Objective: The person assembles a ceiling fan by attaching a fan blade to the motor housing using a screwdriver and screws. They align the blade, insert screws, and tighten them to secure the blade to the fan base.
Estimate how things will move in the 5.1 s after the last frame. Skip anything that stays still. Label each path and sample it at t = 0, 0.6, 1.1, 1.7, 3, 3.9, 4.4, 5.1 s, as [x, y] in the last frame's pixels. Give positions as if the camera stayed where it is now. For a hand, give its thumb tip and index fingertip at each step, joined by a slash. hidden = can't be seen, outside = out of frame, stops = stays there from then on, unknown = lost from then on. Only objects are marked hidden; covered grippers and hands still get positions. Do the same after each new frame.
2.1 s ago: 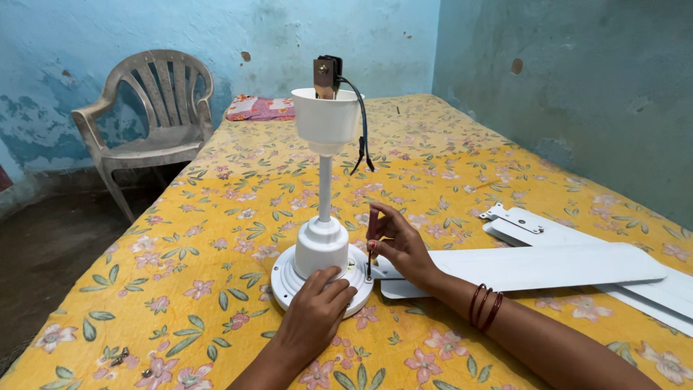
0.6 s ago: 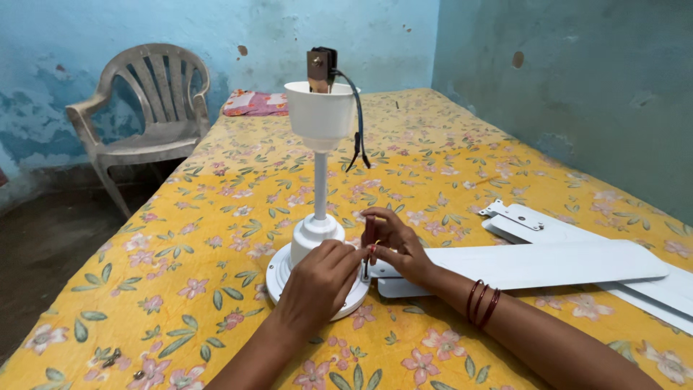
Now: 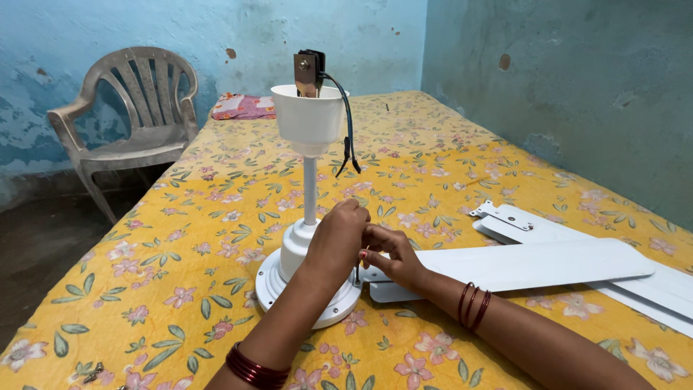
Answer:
left hand: [360, 231]/[362, 225] [357, 231]/[362, 220] [355, 236]/[361, 224] [355, 232]/[356, 226] [355, 225]/[361, 215] [365, 223]/[342, 223] [355, 223]/[355, 221] [359, 231]/[363, 220]
right hand: [361, 253]/[354, 238] [356, 254]/[359, 251] [356, 252]/[354, 248] [358, 252]/[355, 251] [362, 247]/[358, 252] [354, 257]/[350, 253] [360, 249]/[355, 254] [361, 247]/[358, 247]

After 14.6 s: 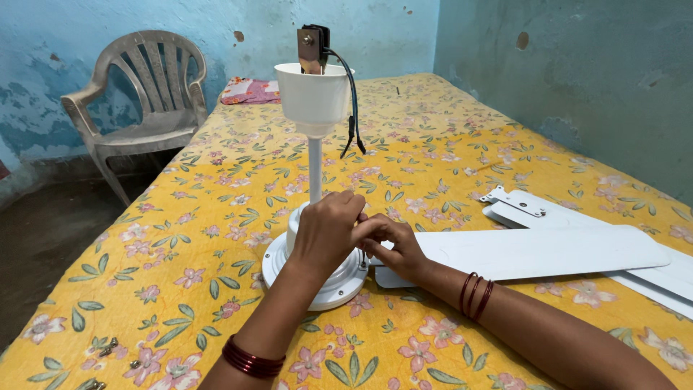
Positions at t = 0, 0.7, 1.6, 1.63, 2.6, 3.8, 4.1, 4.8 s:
red-handled screwdriver: [363, 246] [361, 244] [362, 240] [362, 240] [388, 217] [386, 229] stops
left hand: [379, 220]/[357, 217] [372, 216]/[349, 216] [366, 218]/[365, 209] [366, 218]/[364, 211] [347, 204]/[329, 214] [349, 287]/[345, 283] [350, 298]/[348, 278] [346, 301]/[344, 275]
right hand: [362, 242]/[359, 236] [362, 245]/[355, 229] [363, 240]/[356, 234] [363, 240]/[356, 234] [393, 222]/[393, 218] [362, 263]/[362, 264] [368, 265]/[363, 270] [372, 263]/[367, 265]

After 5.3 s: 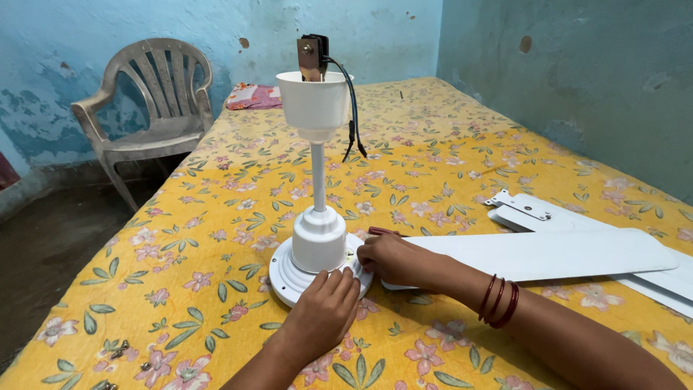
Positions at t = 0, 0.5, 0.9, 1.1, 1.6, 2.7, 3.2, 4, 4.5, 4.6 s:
left hand: [352, 307]/[351, 279] [352, 307]/[352, 279] [352, 307]/[351, 280] [352, 308]/[351, 279] [353, 308]/[352, 280] [353, 309]/[352, 280] [344, 275]/[340, 265] [335, 271]/[333, 263] [338, 274]/[336, 268] [338, 275]/[336, 268]
right hand: [369, 269]/[371, 270] [368, 267]/[370, 267] [367, 272]/[370, 271] [368, 271]/[364, 268] [372, 269]/[370, 274] [372, 271]/[370, 273] [348, 261]/[342, 254] [349, 270]/[344, 260] stops

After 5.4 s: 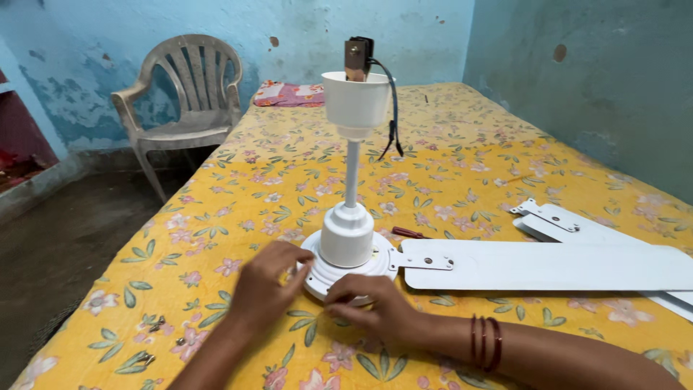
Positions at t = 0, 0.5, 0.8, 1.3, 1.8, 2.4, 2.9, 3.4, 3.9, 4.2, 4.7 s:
white fan blade: [550, 265] [550, 265] [550, 265] [550, 265] [550, 265] [559, 264] [546, 262] [561, 251] [663, 272] [676, 280] [681, 289]
small metal screw: [260, 307] [179, 341] [178, 339] hidden hidden hidden hidden hidden hidden hidden hidden
left hand: [309, 266]/[307, 255] [151, 287]/[149, 286] [153, 310]/[156, 303] [155, 315]/[160, 303] [164, 316]/[168, 307] [300, 260]/[290, 228] [346, 281]/[318, 240] [364, 278]/[341, 275] [378, 271]/[364, 269] [379, 274]/[365, 268] [478, 303]/[475, 270]
right hand: [334, 311]/[331, 302] [199, 334]/[189, 323] [187, 339]/[178, 333] [191, 345]/[172, 340] [194, 348]/[169, 336] [407, 283]/[388, 242] [455, 301]/[409, 233] [467, 268]/[434, 208] [530, 242]/[526, 198] [535, 238]/[539, 199] [537, 237]/[538, 198]

